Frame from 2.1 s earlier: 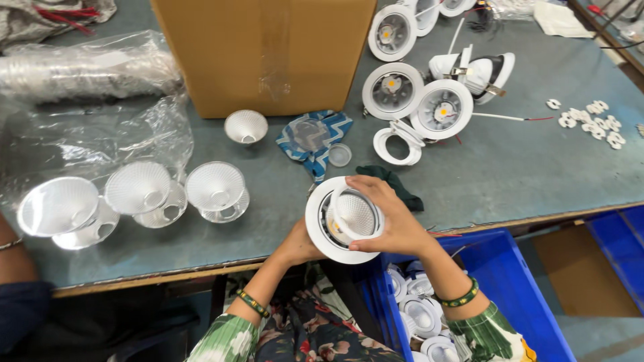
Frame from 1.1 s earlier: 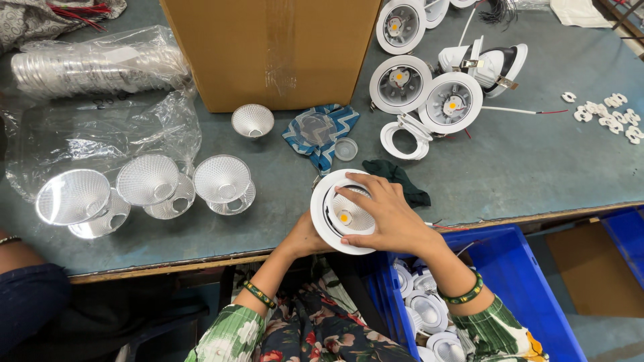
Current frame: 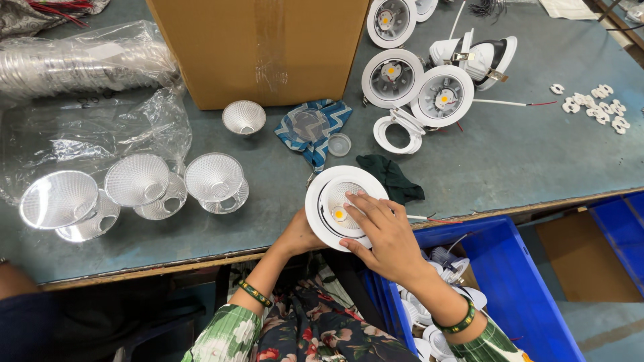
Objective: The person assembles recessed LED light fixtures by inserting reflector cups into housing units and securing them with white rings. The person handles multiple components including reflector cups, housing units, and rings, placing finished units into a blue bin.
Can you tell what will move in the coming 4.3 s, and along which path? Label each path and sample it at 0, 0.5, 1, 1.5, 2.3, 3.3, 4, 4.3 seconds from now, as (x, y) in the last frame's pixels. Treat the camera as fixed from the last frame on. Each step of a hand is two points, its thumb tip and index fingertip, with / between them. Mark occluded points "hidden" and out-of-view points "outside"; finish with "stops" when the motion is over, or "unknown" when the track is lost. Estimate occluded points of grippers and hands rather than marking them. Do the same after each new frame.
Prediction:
white LED downlight housing with reflector: (346, 208) (345, 208) (346, 208) (349, 210) (345, 208) (364, 243) (369, 247) (365, 234)
white retaining ring: (347, 206) (348, 205) (347, 204) (349, 208) (347, 206) (369, 245) (377, 249) (372, 235)
left hand: (341, 242)/(337, 202) (341, 242)/(333, 197) (342, 242)/(335, 196) (342, 242)/(337, 202) (342, 238)/(337, 203) (346, 247)/(346, 207) (342, 253)/(351, 212) (346, 250)/(342, 201)
right hand: (342, 243)/(347, 205) (329, 237)/(327, 184) (329, 227)/(330, 184) (339, 209)/(376, 131) (351, 202)/(384, 124) (387, 211)/(374, 204) (398, 217)/(380, 212) (391, 201)/(376, 193)

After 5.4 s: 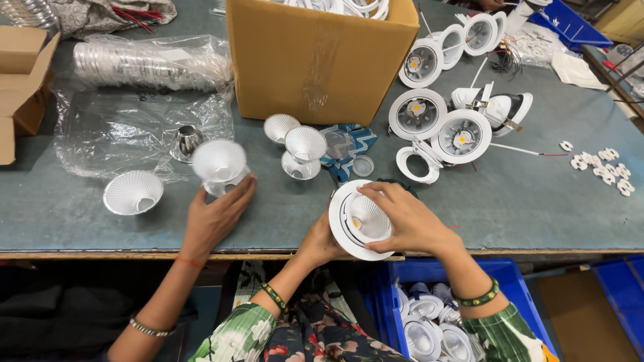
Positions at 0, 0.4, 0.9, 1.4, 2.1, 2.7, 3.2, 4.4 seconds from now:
white LED downlight housing with reflector: (363, 220) (366, 218) (367, 217) (372, 214) (379, 208) (379, 208) (376, 209) (343, 221)
white retaining ring: (369, 216) (375, 213) (377, 209) (381, 209) (389, 201) (389, 200) (387, 200) (450, 208)
left hand: (362, 250)/(348, 200) (364, 246)/(347, 195) (365, 246)/(348, 193) (372, 244)/(357, 189) (373, 242)/(352, 178) (373, 242)/(351, 178) (371, 242)/(349, 180) (339, 254)/(329, 218)
right hand: (371, 248)/(361, 188) (375, 242)/(368, 181) (377, 239)/(372, 176) (381, 235)/(378, 173) (387, 226)/(385, 170) (387, 226)/(385, 170) (385, 227)/(382, 170) (426, 206)/(459, 189)

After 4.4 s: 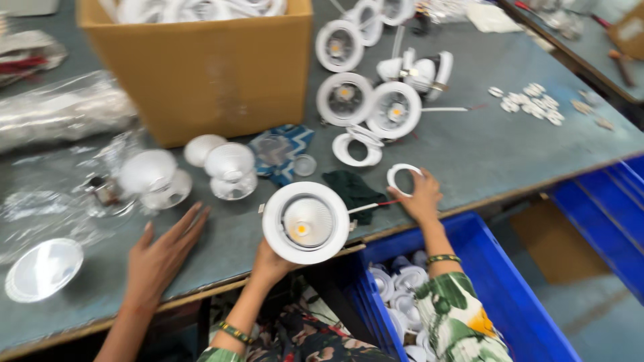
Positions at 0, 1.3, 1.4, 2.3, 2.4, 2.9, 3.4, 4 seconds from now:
white LED downlight housing with reflector: (306, 222) hidden hidden (284, 226) (290, 225) (306, 219) (325, 206) (331, 203)
white retaining ring: (404, 180) (441, 194) (439, 195) (441, 203) (443, 202) (417, 194) (393, 168) hidden
right hand: (382, 185)/(409, 160) (464, 211)/(432, 175) (463, 210)/(428, 175) (486, 218)/(416, 171) (488, 218)/(418, 171) (452, 202)/(409, 173) (436, 167)/(421, 143) (288, 287)/(265, 261)

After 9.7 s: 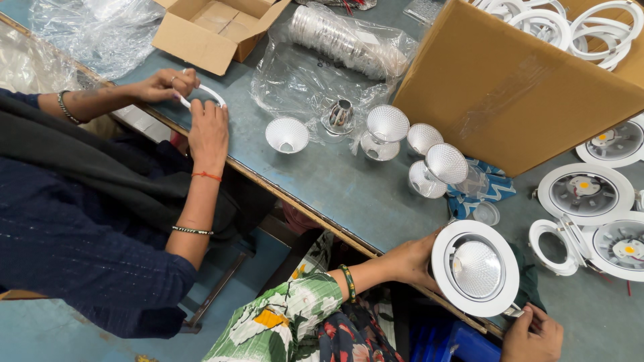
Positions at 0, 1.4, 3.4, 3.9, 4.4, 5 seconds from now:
white LED downlight housing with reflector: (475, 268) (476, 267) (470, 245) (471, 249) (470, 268) (442, 249)
white retaining ring: (201, 97) (201, 97) (201, 97) (201, 97) (201, 97) (370, 198)
left hand: (444, 294)/(453, 222) (445, 294)/(454, 221) (438, 273)/(447, 218) (437, 280)/(444, 218) (459, 291)/(489, 234) (434, 281)/(465, 282)

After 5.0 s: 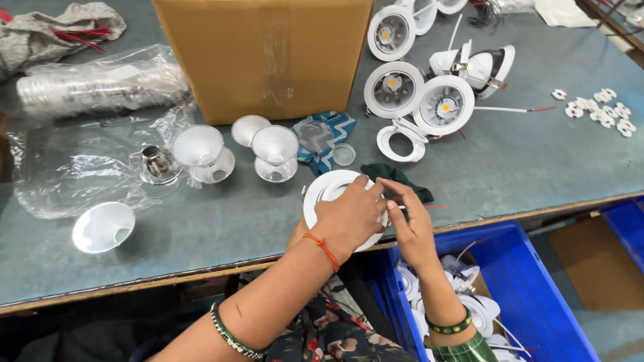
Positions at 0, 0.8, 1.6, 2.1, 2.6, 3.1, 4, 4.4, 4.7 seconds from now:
white LED downlight housing with reflector: (340, 201) (340, 207) (344, 204) (337, 199) (346, 214) (343, 210) (324, 213) stops
white retaining ring: (176, 257) (347, 207) (347, 206) (349, 207) (353, 208) (347, 207) (445, 177) (441, 183) (458, 176)
left hand: (351, 229)/(371, 211) (320, 242)/(360, 223) (336, 243)/(371, 216) (359, 236)/(371, 215) (340, 194)/(348, 191) (345, 239)/(331, 205) (323, 243)/(316, 221) stops
right hand: (388, 204)/(384, 182) (388, 219)/(394, 189) (370, 241)/(386, 197) (357, 224)/(350, 192) (342, 215)/(356, 157) (335, 234)/(338, 172) (444, 159)/(459, 160) (459, 205)/(443, 193) (435, 185)/(445, 181)

